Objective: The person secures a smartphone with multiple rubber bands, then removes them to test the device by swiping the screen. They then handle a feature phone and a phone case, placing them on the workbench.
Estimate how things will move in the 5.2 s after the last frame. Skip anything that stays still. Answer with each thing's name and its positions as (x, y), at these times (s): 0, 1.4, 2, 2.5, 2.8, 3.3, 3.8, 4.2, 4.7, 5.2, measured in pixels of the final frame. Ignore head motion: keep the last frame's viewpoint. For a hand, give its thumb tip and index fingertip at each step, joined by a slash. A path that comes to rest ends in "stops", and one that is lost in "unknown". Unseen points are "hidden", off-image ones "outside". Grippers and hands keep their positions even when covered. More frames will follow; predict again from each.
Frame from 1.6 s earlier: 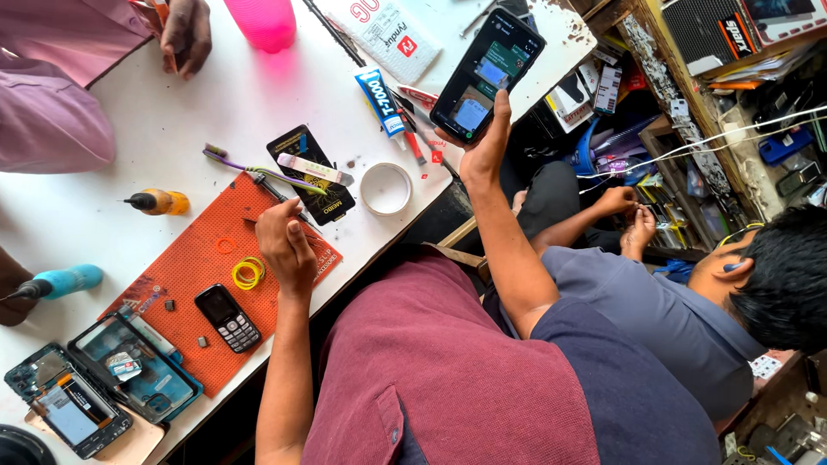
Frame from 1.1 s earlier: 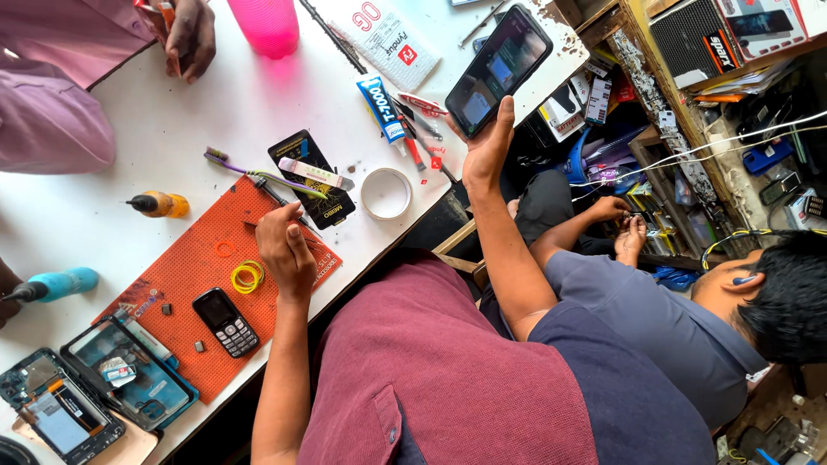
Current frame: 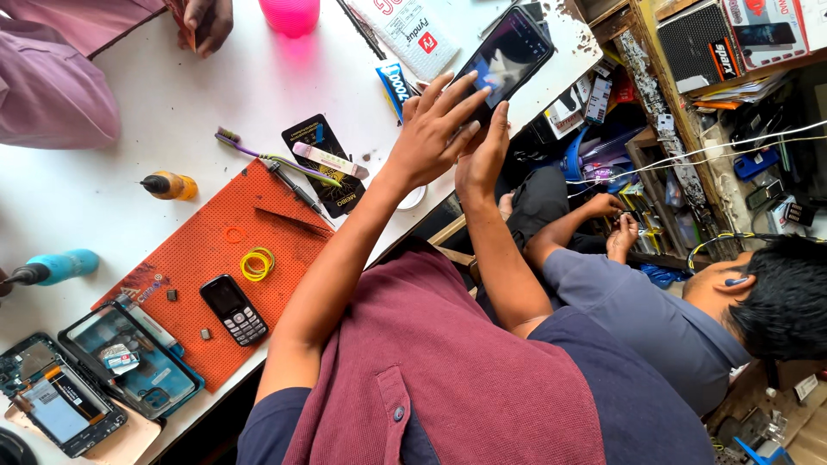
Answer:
black smartphone with lit screen: (501, 65) (467, 75) (475, 75) (408, 113) (331, 215) (336, 311) (416, 280) (434, 260) hidden hidden
left hand: (475, 128)/(484, 90) (283, 232)/(286, 221) (285, 232)/(289, 223) (293, 229)/(295, 221) (275, 250)/(283, 229) (265, 350)/(320, 268) (374, 311)/(388, 263) (316, 297)/(316, 282) (279, 265)/(274, 257) (280, 268)/(275, 260)
right hand: (507, 109)/(484, 96) (468, 106)/(459, 93) (440, 116)/(462, 87) (385, 188)/(398, 132) (362, 242)/(341, 218) (375, 293)/(338, 284) (424, 244)/(381, 291) (442, 280)/(417, 258) (442, 263)/(447, 257) (423, 245)/(430, 244)

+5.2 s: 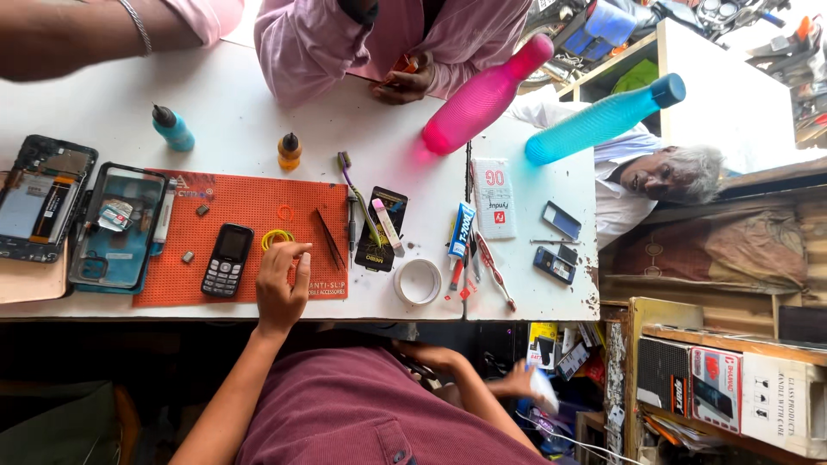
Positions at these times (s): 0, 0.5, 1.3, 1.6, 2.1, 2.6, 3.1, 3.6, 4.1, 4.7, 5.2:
small blue squeeze bottle: (172, 129) (172, 129) (172, 129) (172, 129) (172, 129) (290, 167) (427, 212) (429, 213) stops
small orange squeeze bottle: (289, 151) (289, 151) (289, 151) (289, 151) (289, 151) (366, 200) (452, 231) (449, 238) stops
left hand: (305, 255)/(307, 247) (305, 256)/(307, 251) (304, 258)/(306, 252) (290, 250)/(292, 243) (206, 164)/(195, 142) (316, 192)/(314, 182) (436, 236)/(437, 227) (431, 237)/(424, 230) (305, 241)/(304, 241) (284, 253)/(281, 252) (289, 257)/(287, 257)
right hand: (395, 340)/(394, 347) (378, 332)/(376, 322) (343, 304)/(333, 302) (347, 335)/(344, 333) (284, 212)/(279, 177) (365, 207)/(363, 189) (454, 235)/(453, 217) (443, 247)/(439, 231) (420, 268)/(418, 259) (374, 271)/(367, 259) (369, 273)/(362, 262)

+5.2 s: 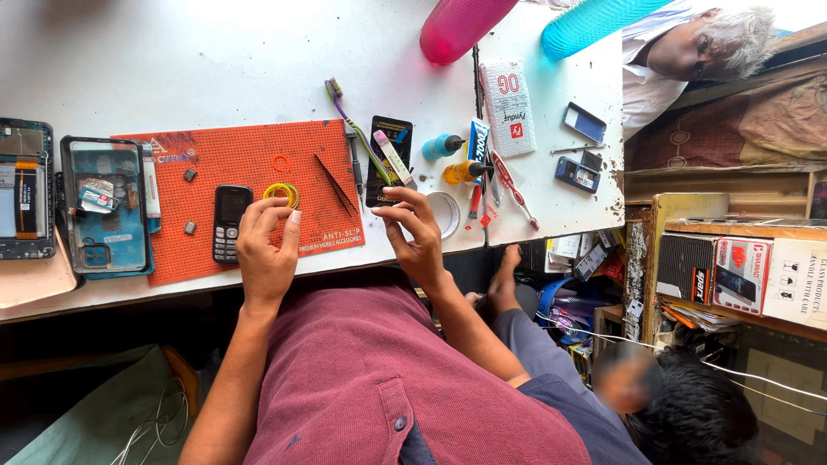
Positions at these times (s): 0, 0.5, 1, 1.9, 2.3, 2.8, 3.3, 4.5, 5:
black keypad feature phone: (229, 222) (229, 222) (229, 222) (271, 211) (287, 203) (300, 196) (312, 193) (325, 198) (324, 201)
small grey metal phone part: (190, 174) (190, 174) (190, 174) (190, 174) (190, 174) (190, 174) (190, 174) hidden (203, 187)
left hand: (296, 213)/(294, 213) (287, 216)/(284, 214) (277, 235)/(230, 202) (291, 225)/(257, 193) (302, 213)/(252, 163) (297, 208)/(263, 147) (300, 203)/(264, 148) (199, 182)/(188, 178) (216, 189)/(199, 175)
right hand: (385, 220)/(377, 210) (386, 222)/(377, 212) (374, 217)/(373, 190) (583, 126)/(513, 39) (334, 203)/(316, 162) (320, 211)/(303, 157) (330, 205)/(318, 155) (337, 211)/(323, 161) (338, 214)/(324, 162)

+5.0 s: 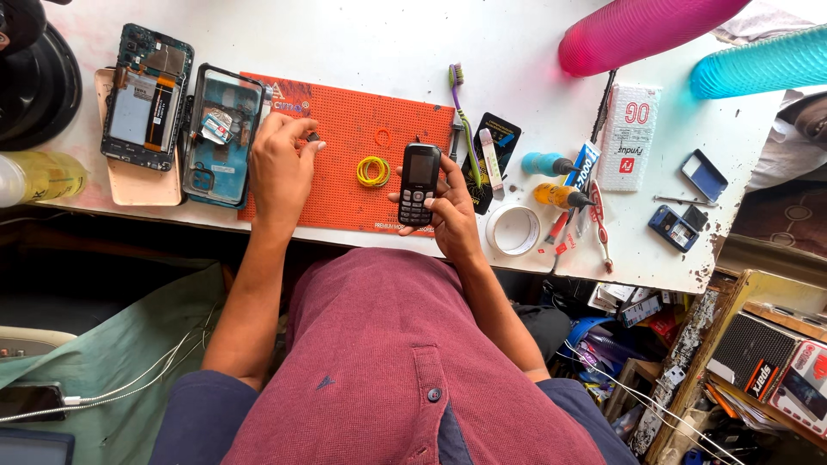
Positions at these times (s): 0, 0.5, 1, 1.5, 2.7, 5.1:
black keypad feature phone: (417, 185) (419, 189) (426, 203) (432, 210) (406, 175) (409, 182)
pink water bottle: (646, 31) (646, 31) (646, 31) (646, 31) hidden (686, 44)
left hand: (323, 143)/(312, 124) (317, 178)/(311, 166) (337, 187)/(329, 176) (379, 168)/(366, 156) (374, 160)/(357, 160) (760, 18)/(744, 1)
right hand: (430, 205)/(433, 147) (430, 211)/(434, 153) (436, 224)/(443, 170) (441, 230)/(451, 183) (412, 217)/(425, 180) unknown

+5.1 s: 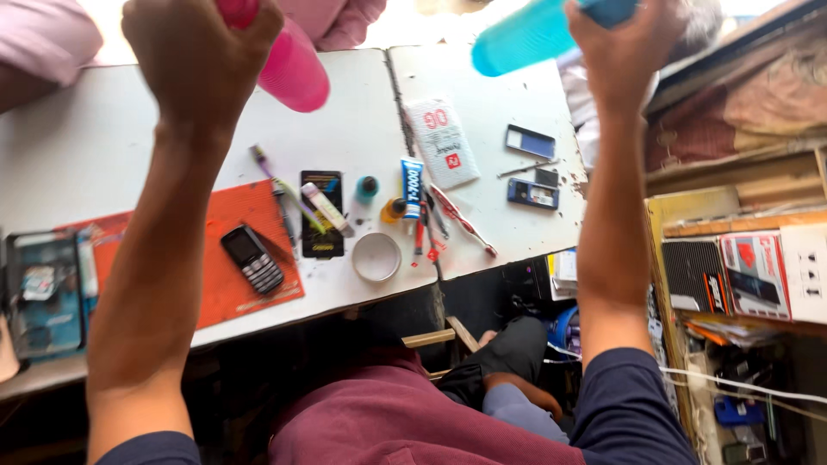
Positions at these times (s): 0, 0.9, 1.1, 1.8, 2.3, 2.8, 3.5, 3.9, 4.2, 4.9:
pink water bottle: (279, 54) outside outside hidden hidden (209, 351) (181, 349) (181, 349) (181, 349) hidden
blue water bottle: hidden outside outside (161, 358) (177, 354) (157, 357) (115, 369) (115, 369) (115, 369) hidden
left hand: (254, 17)/(228, 12) outside (247, 460)/outside (253, 333)/(253, 332) (226, 331)/(222, 330) (251, 333)/(246, 333) (297, 447)/(299, 444) (293, 433)/(291, 432) (288, 402)/(289, 398) (265, 368)/(269, 369)

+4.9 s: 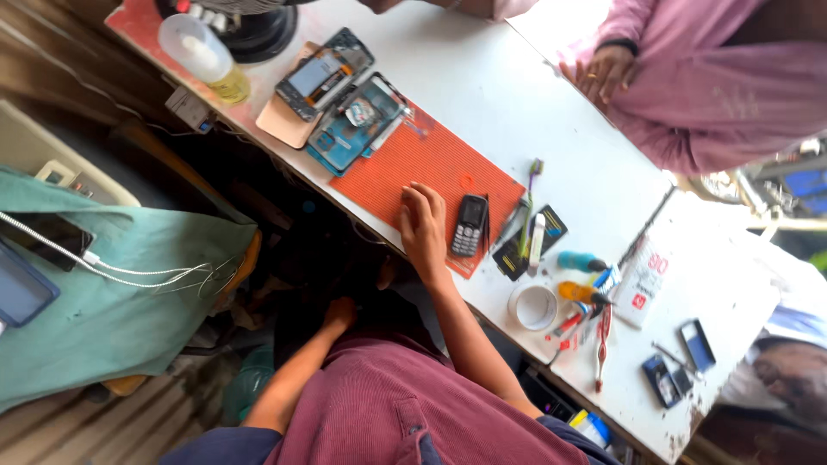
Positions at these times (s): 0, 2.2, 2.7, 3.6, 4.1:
left hand: (358, 302)/(356, 304) (368, 181)/(364, 174) (367, 185)/(365, 175) (372, 182)/(372, 168) (377, 183)/(376, 166)
right hand: (404, 207)/(407, 188) (321, 347)/(325, 338) (326, 349)/(330, 339) (327, 354)/(331, 346) (324, 356)/(328, 347)

